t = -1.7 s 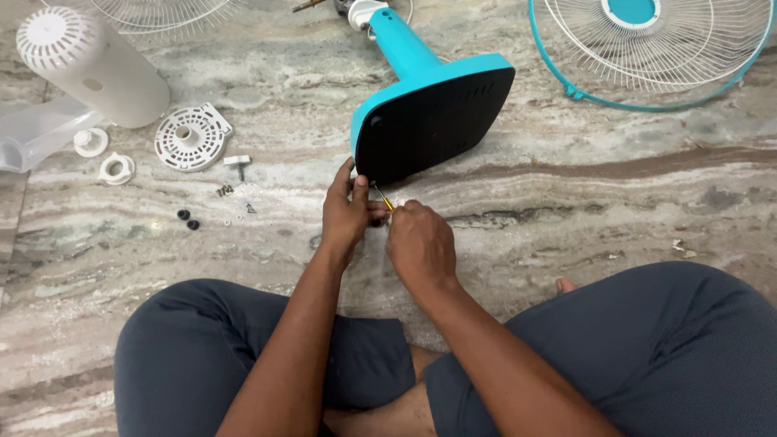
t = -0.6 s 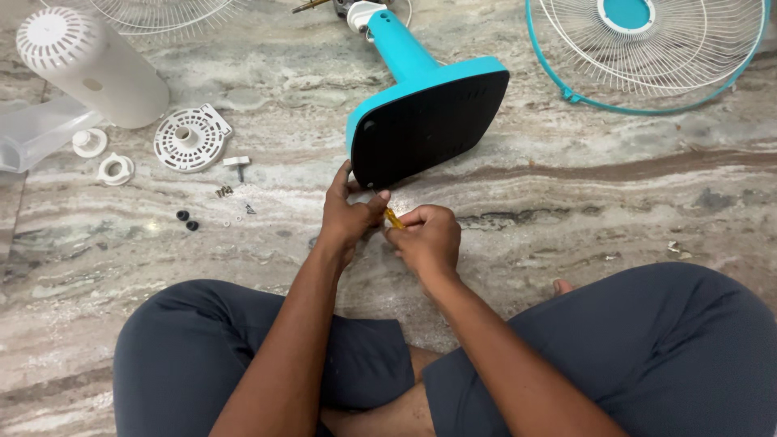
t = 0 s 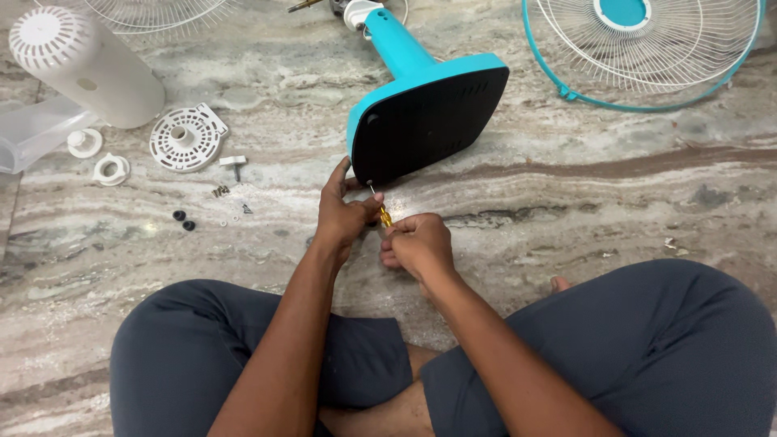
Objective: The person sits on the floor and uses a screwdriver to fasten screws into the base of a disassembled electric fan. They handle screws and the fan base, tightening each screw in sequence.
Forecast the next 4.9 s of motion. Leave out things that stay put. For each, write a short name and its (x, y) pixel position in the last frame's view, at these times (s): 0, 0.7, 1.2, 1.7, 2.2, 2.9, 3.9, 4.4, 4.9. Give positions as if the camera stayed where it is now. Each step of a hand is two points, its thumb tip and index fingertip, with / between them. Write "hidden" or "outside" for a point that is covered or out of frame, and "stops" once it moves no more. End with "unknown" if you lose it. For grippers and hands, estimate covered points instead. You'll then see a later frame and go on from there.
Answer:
right hand: (393, 235)/(386, 234) (386, 233)/(384, 231) (390, 233)/(398, 223) (393, 235)/(398, 222) (393, 231)/(400, 220) (395, 226)/(384, 229) (394, 213)/(385, 231) (381, 229)/(393, 229) (394, 226)/(386, 230)

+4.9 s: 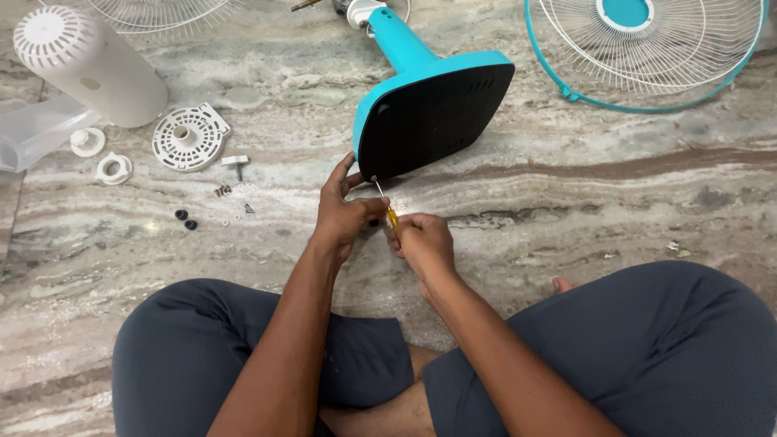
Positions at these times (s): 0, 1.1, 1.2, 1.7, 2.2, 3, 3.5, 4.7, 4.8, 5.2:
yellow-handled screwdriver: (392, 217) (393, 214) (395, 214) (389, 213) (394, 216) (392, 214) (405, 204) (399, 202) stops
small silver screw: (374, 178) (371, 179) (372, 179) (370, 180) (371, 182) (373, 182) hidden (365, 187) (366, 189) (371, 196)
left hand: (385, 203)/(352, 151) (388, 195)/(350, 154) (388, 195)/(349, 154) (386, 202)/(351, 157) (387, 196)/(351, 155) (385, 198)/(354, 157) (371, 186)/(354, 174) (374, 185)/(359, 184) (384, 189)/(370, 190) (382, 200)/(379, 192)
right hand: (396, 225)/(387, 229) (383, 223)/(398, 221) (384, 224)/(399, 220) (392, 218)/(387, 235) (378, 225)/(396, 222) (393, 229)/(393, 226) (406, 223)/(409, 215) (394, 221)/(401, 215) (395, 221)/(401, 215) (405, 225)/(399, 210)

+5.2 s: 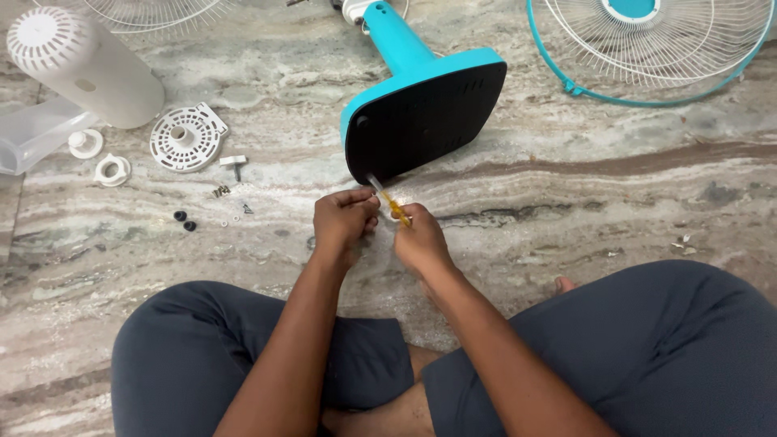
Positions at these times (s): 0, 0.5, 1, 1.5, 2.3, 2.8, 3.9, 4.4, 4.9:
yellow-handled screwdriver: (395, 208) (400, 197) (408, 191) (399, 193) (412, 196) (426, 189) (404, 190) (413, 186) (419, 181)
black rubber foot: (372, 224) (372, 224) (372, 224) (372, 224) (372, 224) (372, 224) hidden (373, 224) (385, 214)
small silver screw: (367, 197) (374, 207) (382, 218) hidden hidden hidden hidden hidden (389, 213)
left hand: (378, 200)/(375, 192) (379, 221)/(382, 218) (377, 216)/(380, 217) (380, 222)/(382, 217) (364, 223)/(363, 216) (369, 221)/(368, 216) (380, 222)/(366, 217) (372, 226)/(368, 203) (385, 220)/(380, 206)
right hand: (401, 225)/(395, 210) (378, 217)/(397, 213) (383, 216)/(397, 211) (384, 215)/(400, 215) (413, 222)/(420, 222) (430, 206)/(431, 215) (387, 217)/(400, 209) (395, 212)/(402, 203) (393, 206)/(406, 193)

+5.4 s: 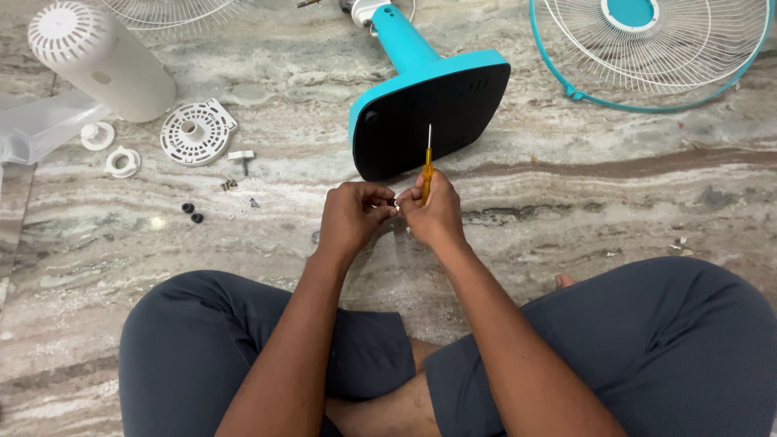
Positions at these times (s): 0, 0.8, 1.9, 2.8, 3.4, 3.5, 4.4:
yellow-handled screwdriver: (427, 172) (439, 171) (443, 171) (425, 155) (425, 187) (425, 189) (418, 191)
small silver screw: (397, 203) hidden (394, 199) (382, 193) stops
left hand: (393, 211)/(389, 196) (393, 200)/(392, 189) (389, 201)/(391, 187) (383, 199)/(385, 185) stops
right hand: (404, 195)/(416, 185) (400, 195)/(424, 183) (403, 197)/(428, 178) (424, 169)/(430, 159) (410, 180)/(412, 179) (410, 184)/(411, 182) (402, 189)/(404, 186)

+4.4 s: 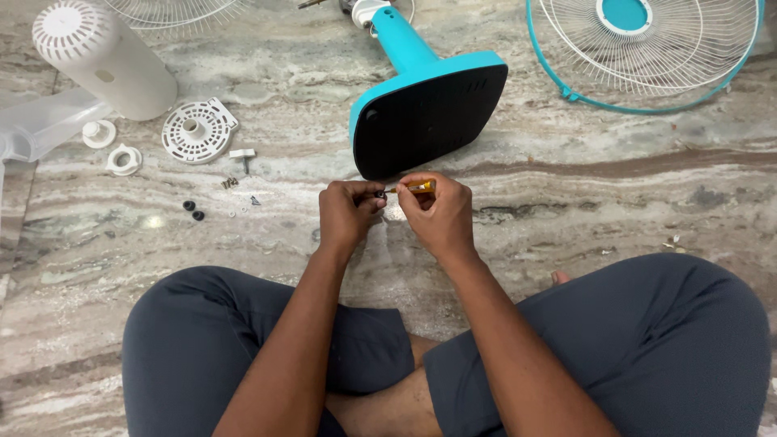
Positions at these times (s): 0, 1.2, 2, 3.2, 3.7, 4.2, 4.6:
yellow-handled screwdriver: (416, 188) (470, 173) (420, 210) (420, 193) (414, 183) (397, 183) (396, 179)
black rubber foot: (381, 194) (383, 194) (392, 199) (395, 200) (391, 183) (374, 182) (373, 181)
left hand: (378, 200)/(380, 186) (386, 201)/(383, 186) (388, 203)/(394, 196) (388, 204)/(375, 191) (373, 188)/(345, 137) (367, 182)/(352, 140) (366, 185)/(353, 142)
right hand: (401, 186)/(403, 183) (452, 161)/(452, 179) (416, 230)/(420, 223) (394, 206)/(400, 196) (390, 188)/(399, 181) (377, 186)/(384, 176) (377, 183)/(382, 176)

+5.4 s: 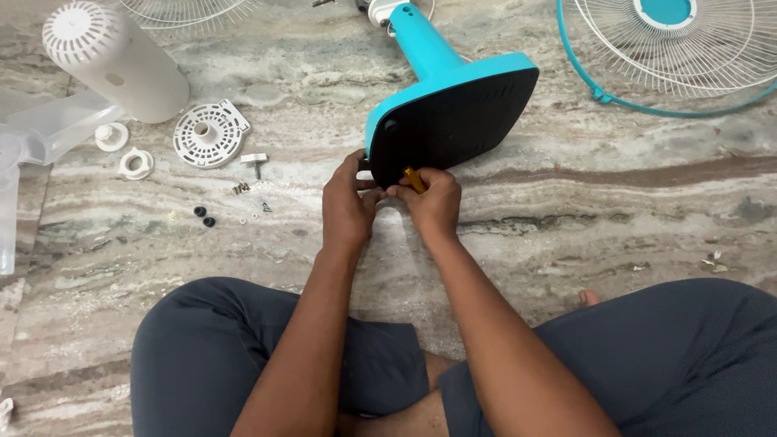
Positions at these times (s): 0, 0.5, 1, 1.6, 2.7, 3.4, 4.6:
yellow-handled screwdriver: (415, 181) (418, 182) (431, 186) (413, 218) (407, 219) (401, 220) (401, 218)
right hand: (389, 189)/(404, 185) (393, 187)/(405, 184) (430, 189)/(437, 189) (411, 226)/(422, 214) (405, 226)/(416, 218) (397, 225)/(403, 244) (409, 217)/(393, 234)

